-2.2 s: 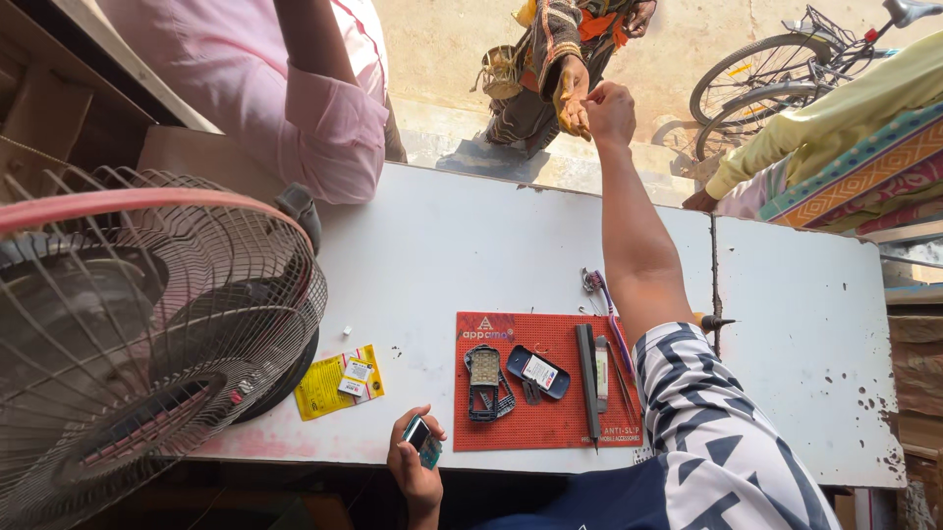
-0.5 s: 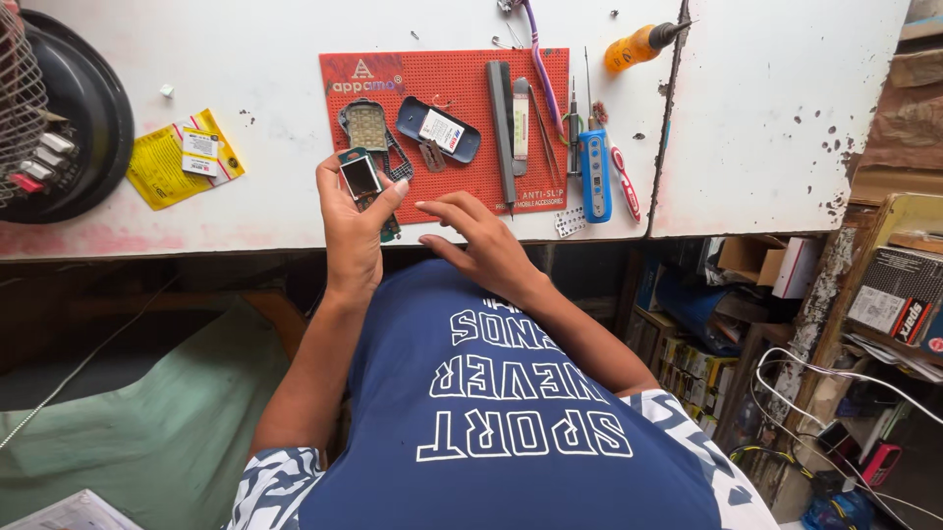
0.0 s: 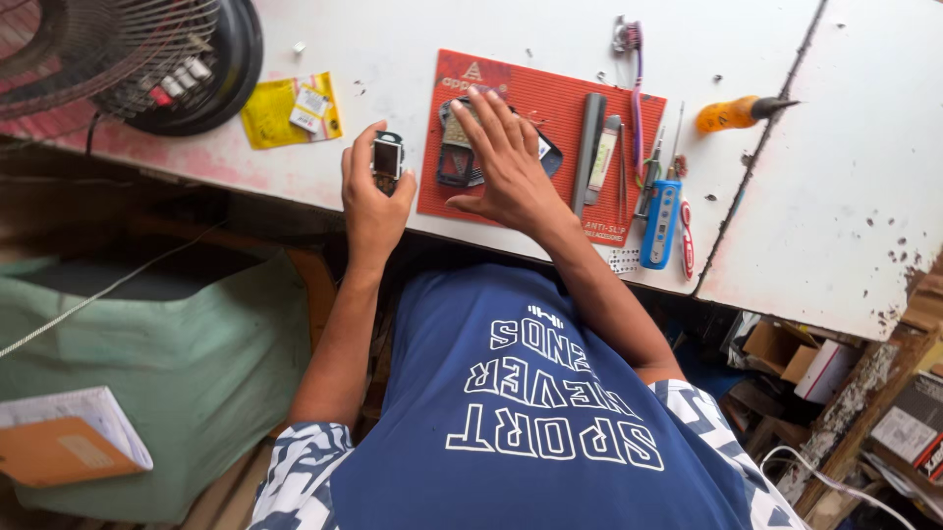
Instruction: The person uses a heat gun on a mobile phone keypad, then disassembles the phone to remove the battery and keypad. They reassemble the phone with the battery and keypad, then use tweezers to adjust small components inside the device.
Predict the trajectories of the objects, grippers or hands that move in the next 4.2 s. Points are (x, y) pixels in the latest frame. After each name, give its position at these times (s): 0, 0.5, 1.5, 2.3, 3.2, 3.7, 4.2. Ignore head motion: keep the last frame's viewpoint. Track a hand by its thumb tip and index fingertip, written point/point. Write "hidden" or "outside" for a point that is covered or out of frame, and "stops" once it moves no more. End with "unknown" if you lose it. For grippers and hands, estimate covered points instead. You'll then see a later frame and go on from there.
green phone circuit board with screen: (386, 162) (327, 191) (427, 176) (437, 137) (425, 150) (434, 163) (408, 135)
black inner phone frame: (452, 155) (452, 155) (452, 155) (452, 155) (452, 155) (491, 115) (550, 121)
white and yellow phone battery: (309, 109) (309, 109) (559, 137) (535, 210) (542, 202) stops
left hand: (406, 173)/(380, 126) (329, 191)/(284, 162) (395, 184)/(401, 110) (490, 139)/(451, 69) (462, 151)/(416, 100) (437, 160)/(430, 97) (442, 135)/(409, 80)
right hand: (452, 210)/(459, 108) (402, 192)/(381, 95) (568, 128)/(566, 112) (551, 212)/(553, 196) (511, 158)/(512, 63) (482, 121)/(480, 95) (564, 102)/(539, 90)

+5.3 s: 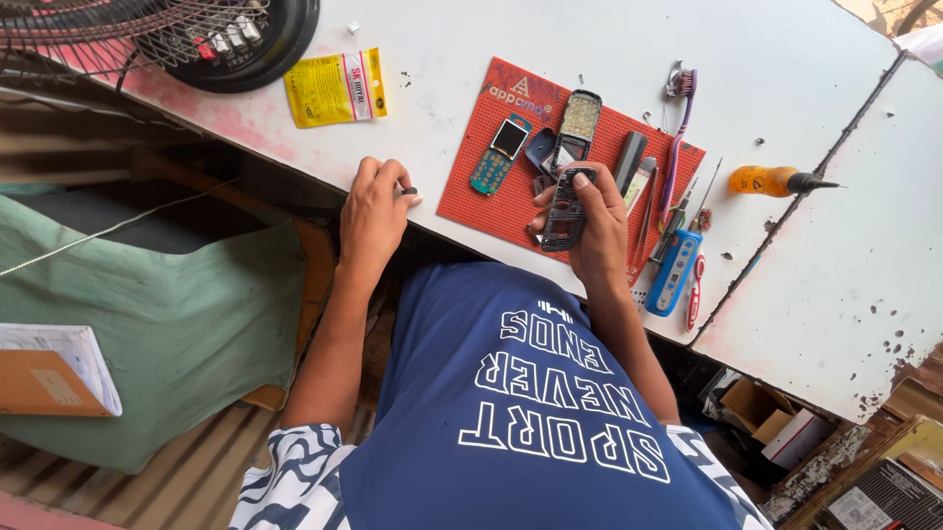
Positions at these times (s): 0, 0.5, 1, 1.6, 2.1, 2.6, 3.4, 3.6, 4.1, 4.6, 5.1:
black inner phone frame: (567, 209) (570, 217) (616, 238) (615, 236) (614, 234) (605, 234) (600, 234) (598, 233) stops
left hand: (416, 192)/(402, 182) (641, 507)/(676, 499) (633, 206)/(651, 199) (625, 213)/(651, 205) (625, 212)/(638, 198) (605, 216)/(619, 181) (608, 215)/(625, 185) stops
right hand: (583, 178)/(568, 173) (603, 190)/(567, 176) (662, 219)/(619, 186) (662, 217)/(620, 189) (658, 214)/(617, 184) (644, 217)/(628, 175) (617, 219)/(635, 206) (615, 218)/(633, 207) (612, 217)/(628, 187) (611, 214)/(620, 193) (614, 208)/(619, 195)

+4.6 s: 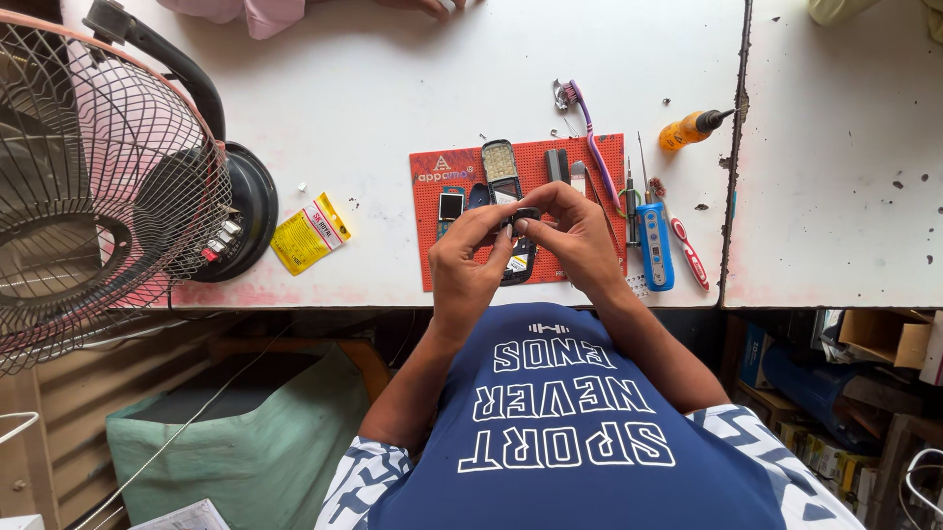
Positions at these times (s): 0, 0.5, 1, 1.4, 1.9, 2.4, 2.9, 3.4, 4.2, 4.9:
black inner phone frame: (517, 246) (516, 246) (516, 238) (519, 237) (516, 225) (512, 224) (504, 209) (492, 199) (499, 209) (495, 217)
left hand: (509, 229)/(515, 203) (506, 227)/(512, 200) (506, 227)/(508, 197) (519, 214)/(517, 184) (511, 201)/(503, 177) (504, 205)/(498, 172) (496, 196)/(481, 166) (488, 242)/(449, 161) (487, 258)/(456, 171) (477, 253)/(448, 175)
right hand: (520, 225)/(521, 204) (521, 219)/(522, 206) (523, 212)/(522, 198) (533, 211)/(526, 188) (526, 225)/(524, 190) (522, 229)/(515, 194) (515, 241)/(511, 198) (513, 243)/(506, 195) (510, 257)/(509, 192) (514, 270)/(511, 196)

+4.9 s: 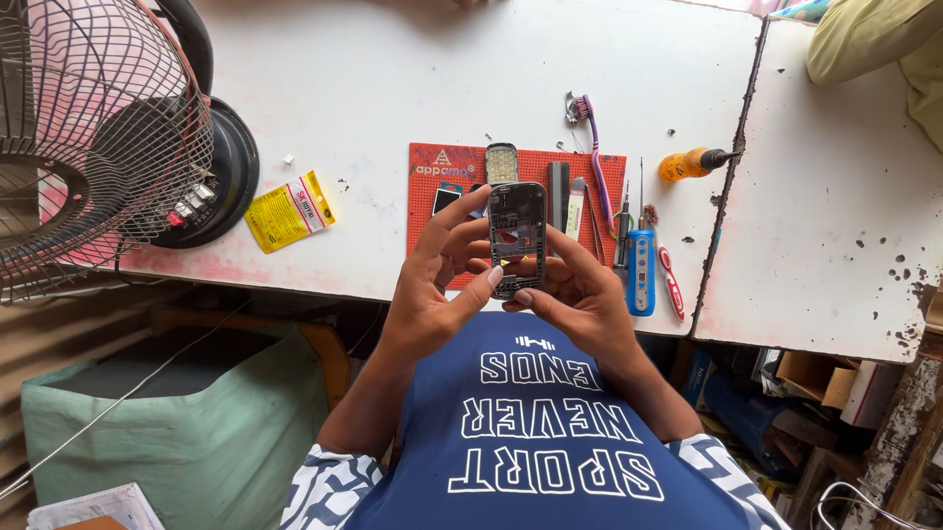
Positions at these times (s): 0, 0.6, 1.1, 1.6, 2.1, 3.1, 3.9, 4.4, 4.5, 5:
green phone circuit board with screen: (446, 202) (446, 202) (451, 206) (458, 198) (482, 211) (520, 212) (526, 198) (530, 202) stops
black inner phone frame: (517, 240) (522, 241) (545, 219) (554, 208) (531, 206) (521, 215) (529, 198) (532, 201) stops
left hand: (496, 276)/(479, 192) (498, 235)/(500, 198) (470, 227)/(438, 183) (467, 215)/(445, 174) (495, 228)/(481, 177) (523, 232)/(509, 180) (532, 224)/(509, 174) stops
right hand: (527, 296)/(533, 220) (524, 260)/(529, 203) (552, 224)/(557, 188) (569, 210)/(565, 176) (580, 200)/(555, 179) (575, 200)/(537, 180) (573, 191)/(542, 169) (570, 195)/(545, 173) (572, 196)/(545, 174) (578, 199)/(550, 173)

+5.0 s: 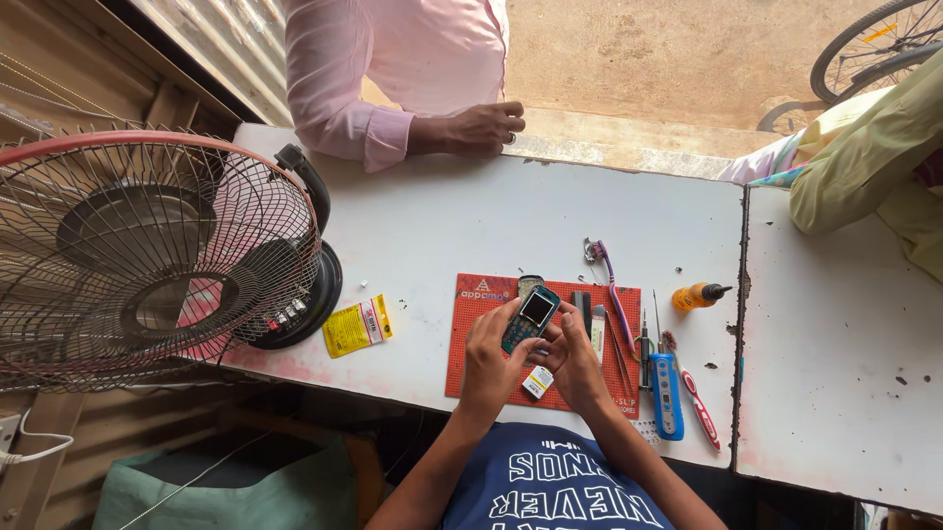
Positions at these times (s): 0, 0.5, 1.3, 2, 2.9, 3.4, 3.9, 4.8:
green phone circuit board with screen: (530, 319) (519, 318) (494, 302) (491, 313) (516, 312) (521, 329) (512, 335) (495, 325)
black inner phone frame: (533, 322) (521, 318) (494, 300) (491, 312) (516, 311) (521, 329) (512, 335) (495, 325)
left hand: (535, 341)/(515, 300) (512, 336)/(510, 310) (495, 327)/(483, 299) (495, 337)/(482, 313) (515, 346)/(505, 314) (516, 356)/(510, 325) (508, 346)/(505, 320) (493, 346)/(486, 311)
right hand: (568, 317)/(546, 299) (538, 327)/(535, 290) (514, 345)/(510, 312) (552, 334)/(548, 323) (527, 342)/(523, 321) (531, 342)/(524, 325) (523, 347)/(516, 330) (590, 461)/(606, 377)

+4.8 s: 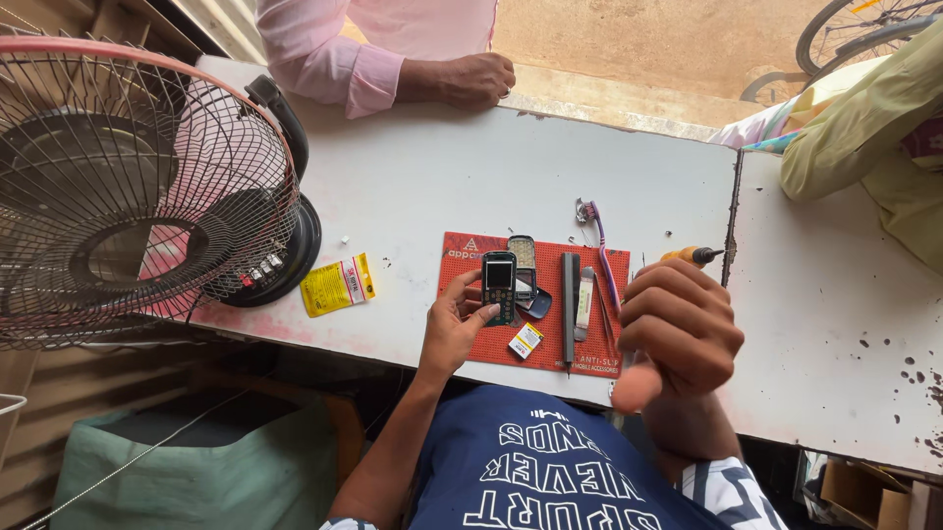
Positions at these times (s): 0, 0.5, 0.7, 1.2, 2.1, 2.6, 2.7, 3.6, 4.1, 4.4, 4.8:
green phone circuit board with screen: (498, 289) (495, 291) (494, 287) (491, 288) (503, 280) (514, 281) (519, 283) (489, 268) (495, 267) (495, 263) (509, 271)
black inner phone frame: (498, 289) (495, 291) (494, 287) (491, 288) (503, 280) (514, 281) (519, 283) (489, 268) (495, 267) (495, 263) (509, 271)
left hand: (496, 309)/(488, 274) (493, 308)/(484, 274) (492, 307)/(483, 272) (490, 306)/(480, 270) (502, 298)/(494, 262) (514, 303)/(507, 265) (514, 302)/(506, 262) (490, 290)/(478, 254) (495, 286)/(484, 248) (496, 285)/(482, 247) (508, 292)/(498, 253)
right hand: (625, 428)/(631, 343) (637, 381)/(618, 318) (644, 357)/(646, 294) (688, 306)/(746, 304) (537, 287)/(554, 258) (517, 314)/(522, 287) (519, 305)/(529, 271) (557, 277)/(561, 275) (576, 345)/(579, 317) (540, 279)/(536, 278) (532, 301)/(528, 279)

